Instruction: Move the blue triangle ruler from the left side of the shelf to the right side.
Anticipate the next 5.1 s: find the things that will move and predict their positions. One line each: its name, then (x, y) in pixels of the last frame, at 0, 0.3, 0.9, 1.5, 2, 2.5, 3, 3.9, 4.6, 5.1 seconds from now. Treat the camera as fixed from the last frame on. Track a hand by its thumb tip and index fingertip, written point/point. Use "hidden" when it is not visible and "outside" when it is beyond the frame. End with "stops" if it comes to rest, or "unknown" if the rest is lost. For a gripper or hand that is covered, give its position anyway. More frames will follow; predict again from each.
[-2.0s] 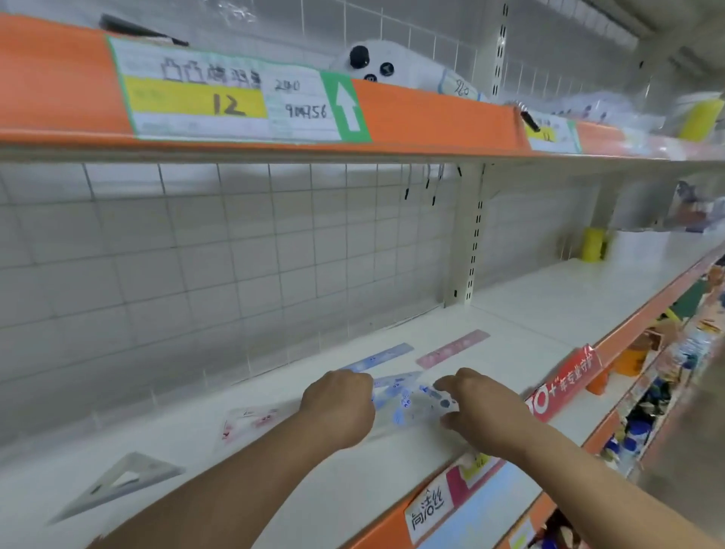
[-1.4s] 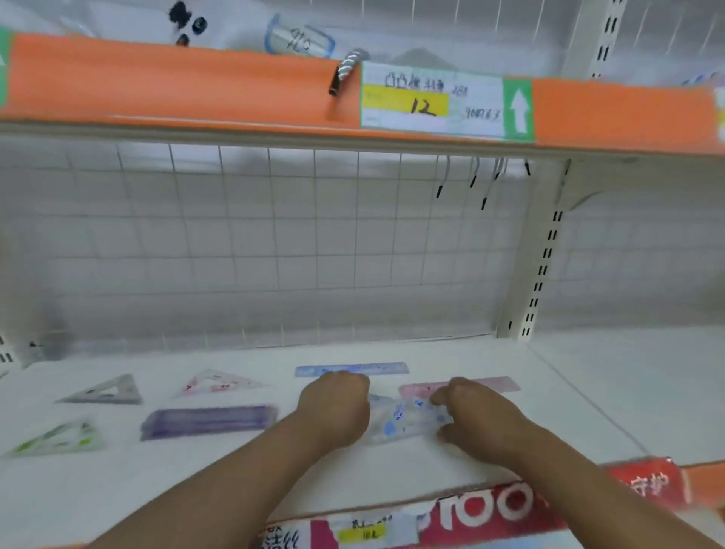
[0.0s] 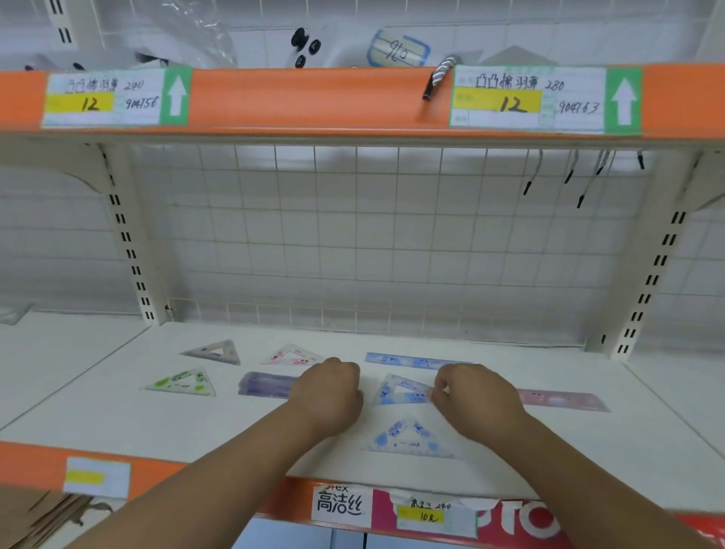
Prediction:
left hand: (357, 378)/(349, 381) (320, 379)/(312, 383) outside outside outside outside outside outside outside outside
right hand: (430, 381)/(441, 390) (358, 382)/(381, 397) (0, 474)/(40, 469) outside outside outside outside outside outside outside

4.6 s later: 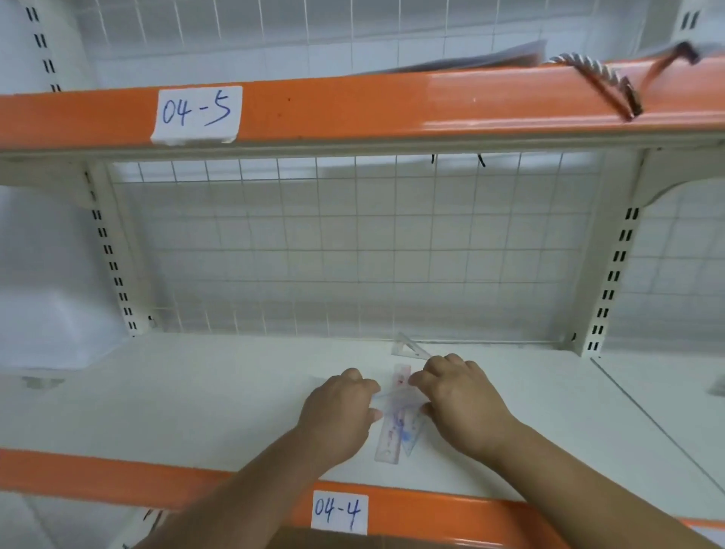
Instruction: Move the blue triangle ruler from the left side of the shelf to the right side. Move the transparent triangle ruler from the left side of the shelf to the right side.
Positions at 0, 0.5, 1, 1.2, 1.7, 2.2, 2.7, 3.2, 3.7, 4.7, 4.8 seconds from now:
transparent straight ruler: (391, 395) (488, 422) outside outside outside outside outside outside outside outside outside
left hand: (377, 399)/(380, 383) (469, 419)/(459, 397) outside/(690, 454) outside outside outside outside outside outside outside outside
right hand: (431, 397)/(411, 377) (527, 419)/(501, 386) outside outside outside outside outside outside outside outside outside

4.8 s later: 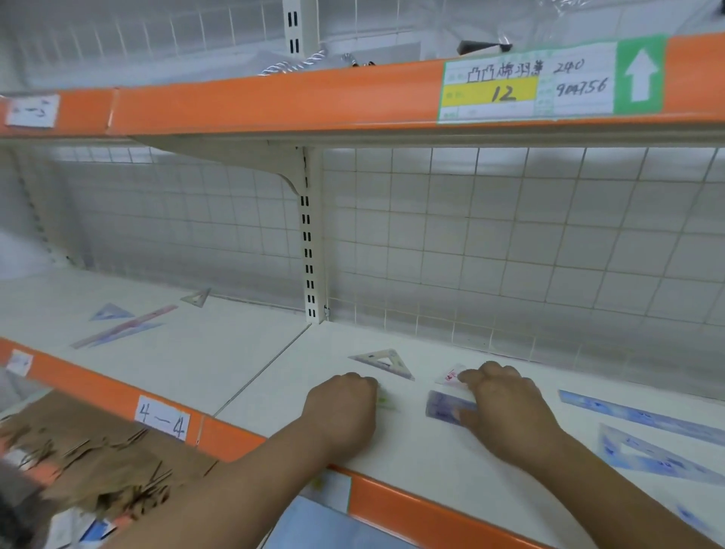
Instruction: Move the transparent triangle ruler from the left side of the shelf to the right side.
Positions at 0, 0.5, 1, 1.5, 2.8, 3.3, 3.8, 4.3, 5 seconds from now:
pink straight ruler: (125, 326) (125, 326) (125, 326) (125, 326) (108, 312) (107, 275) (101, 283) (86, 305) (98, 307)
left hand: (363, 389)/(365, 391) (233, 391)/(230, 397) outside outside (70, 311)/(84, 298) (76, 302)/(84, 295) (66, 304)/(77, 296) (45, 304)/(70, 293) (59, 310)/(73, 305)
right hand: (455, 399)/(455, 371) (276, 390)/(289, 376) (25, 393)/(54, 377) (35, 350)/(55, 345) (117, 313)/(108, 307) (108, 288)/(99, 285) (78, 289)/(75, 297) (100, 333)/(99, 305) (118, 307)/(125, 298)

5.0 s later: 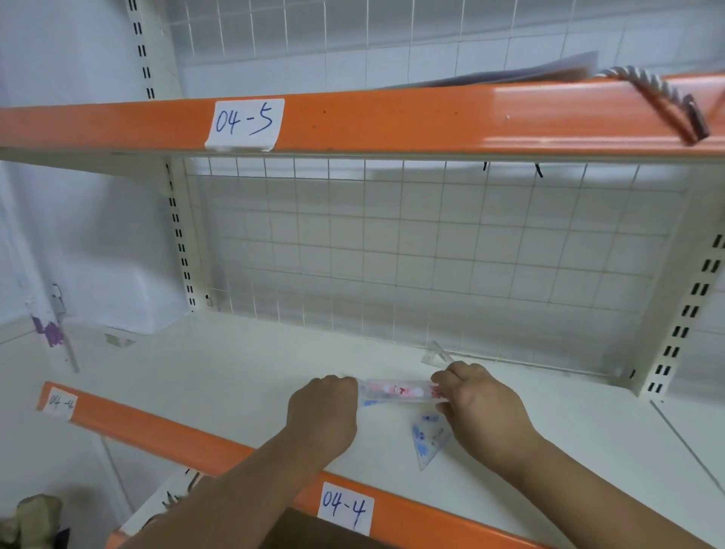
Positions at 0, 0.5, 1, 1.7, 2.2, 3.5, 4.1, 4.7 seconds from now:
pink straight ruler: (397, 392) (463, 410) (627, 471) outside outside outside outside outside
left hand: (345, 398)/(348, 386) (404, 406)/(406, 394) (532, 446)/(524, 430) outside outside outside outside outside
right hand: (448, 396)/(434, 377) (512, 420)/(503, 399) (693, 496)/(671, 462) outside unknown

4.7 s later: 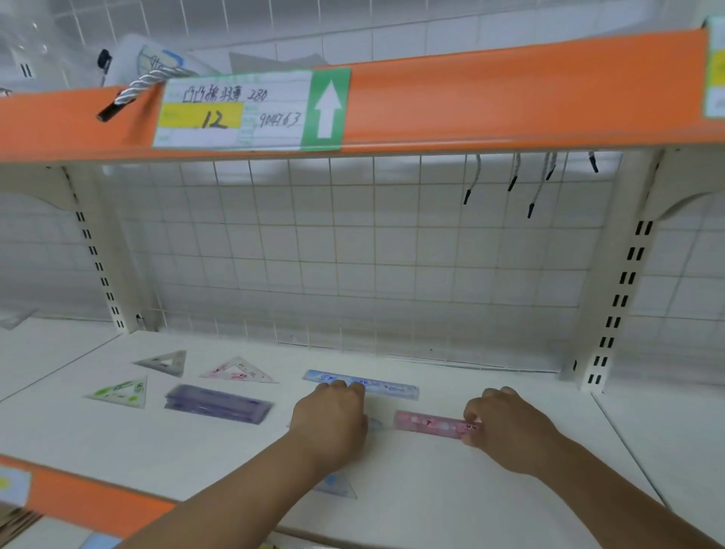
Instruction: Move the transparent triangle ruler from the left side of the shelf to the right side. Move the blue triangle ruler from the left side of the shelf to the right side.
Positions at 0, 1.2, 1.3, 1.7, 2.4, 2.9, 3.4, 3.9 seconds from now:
pink straight ruler: (436, 426) (417, 424) stops
left hand: (363, 406)/(353, 395) (134, 422)/(127, 409) (90, 430)/(84, 420) outside outside outside outside outside
right hand: (456, 425)/(461, 417) (160, 421)/(174, 404) (114, 432)/(136, 411) outside outside outside outside outside

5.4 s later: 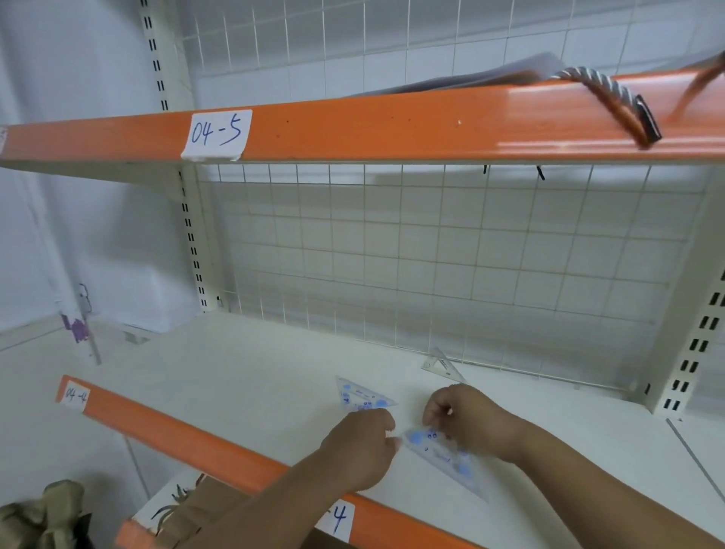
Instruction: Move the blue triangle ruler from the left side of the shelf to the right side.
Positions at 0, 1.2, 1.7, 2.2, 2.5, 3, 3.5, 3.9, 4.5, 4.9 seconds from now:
blue patterned triangle ruler: (443, 454) (443, 412) (517, 460) outside outside hidden hidden outside outside outside
left hand: (399, 431)/(395, 422) (426, 431)/(408, 401) (488, 488)/(471, 435) outside outside unknown
right hand: (452, 419)/(432, 430) (460, 426)/(454, 395) (548, 486)/(537, 447) outside unknown

